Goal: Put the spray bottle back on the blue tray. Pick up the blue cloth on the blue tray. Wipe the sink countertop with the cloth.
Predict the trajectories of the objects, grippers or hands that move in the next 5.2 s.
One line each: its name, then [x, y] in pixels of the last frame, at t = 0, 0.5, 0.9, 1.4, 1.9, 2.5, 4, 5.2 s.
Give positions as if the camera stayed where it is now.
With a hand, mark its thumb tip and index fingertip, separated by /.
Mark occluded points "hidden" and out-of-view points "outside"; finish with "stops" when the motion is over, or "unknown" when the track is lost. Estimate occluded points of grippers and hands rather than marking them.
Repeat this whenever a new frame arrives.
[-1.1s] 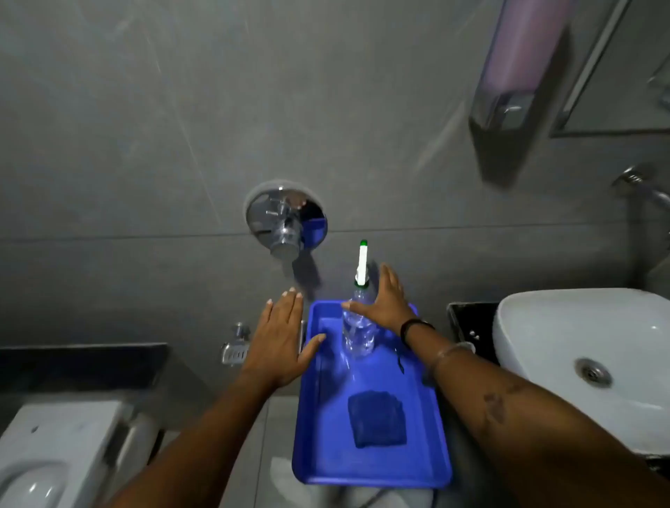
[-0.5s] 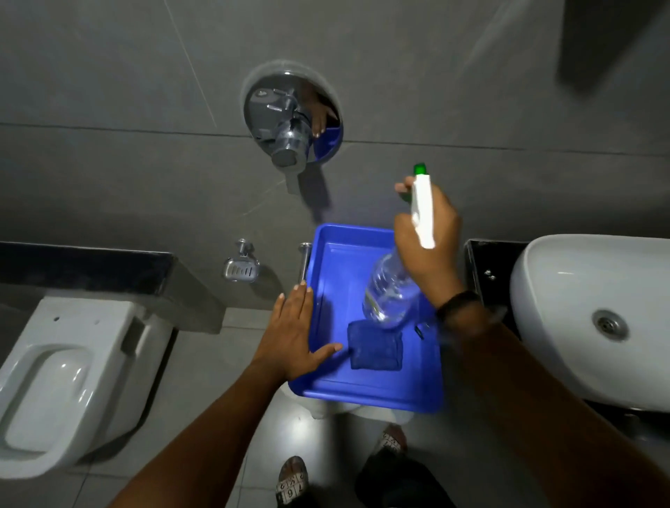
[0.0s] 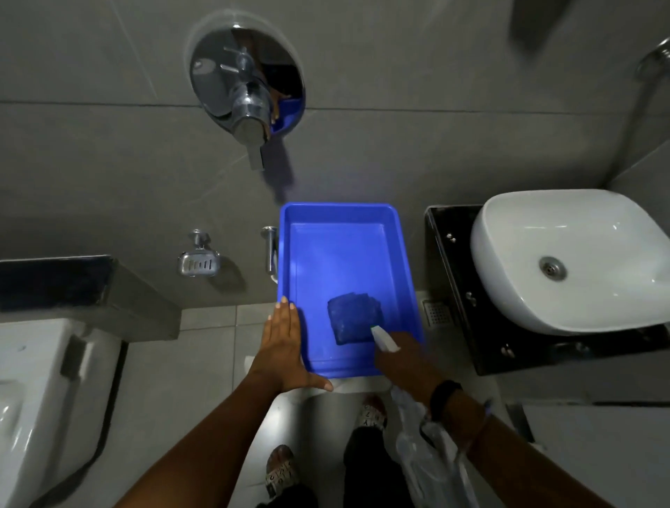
clear spray bottle with white and green trigger: [417, 424] [421, 411] [422, 389] [356, 212] [346, 222] [339, 227] stops
folded blue cloth: [355, 317] [355, 317] [355, 317] [355, 317] [355, 317] [354, 316] [483, 342] [460, 300]
left hand: [334, 384]/[291, 304] [336, 380]/[289, 304] [337, 372]/[288, 304] [338, 373]/[288, 304] [344, 322]/[316, 294] [360, 314]/[354, 315] [539, 403]/[503, 339] [511, 378]/[488, 305]
right hand: [374, 350]/[384, 357] [367, 333]/[377, 345] [379, 318]/[380, 317] [358, 167]/[357, 162] [340, 225]/[361, 200] [375, 320]/[379, 314] [584, 285]/[585, 289] [584, 281]/[587, 286]

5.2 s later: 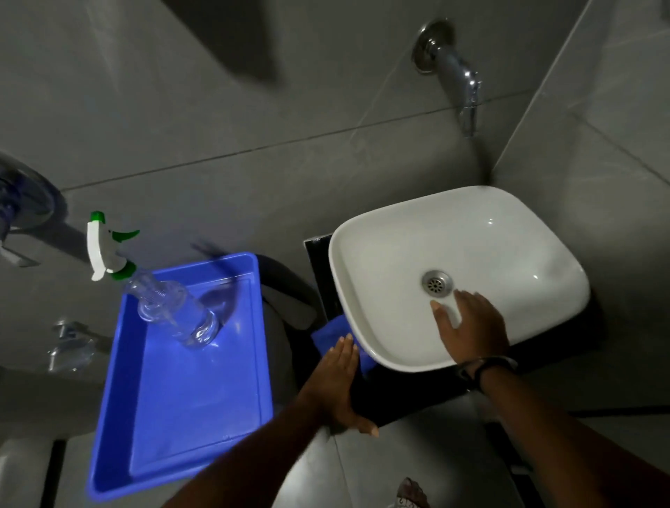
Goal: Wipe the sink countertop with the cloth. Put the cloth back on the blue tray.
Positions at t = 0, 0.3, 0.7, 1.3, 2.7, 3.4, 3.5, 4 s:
folded blue cloth: [341, 341] [390, 397] [404, 403] [580, 338] [369, 385] [330, 307] [331, 317] [336, 435]
left hand: [380, 437]/[358, 346] [435, 492]/[405, 389] [391, 360]/[352, 308] [424, 337]/[361, 293] [414, 438]/[376, 371] [362, 352]/[343, 302] [348, 341]/[339, 309] [315, 420]/[325, 408]
right hand: [436, 305]/[455, 305] [447, 345]/[452, 326] [365, 446]/[378, 396] [546, 358]/[565, 330] [436, 321]/[462, 310] [436, 317]/[455, 307] [436, 318]/[456, 309] [375, 376]/[383, 351]

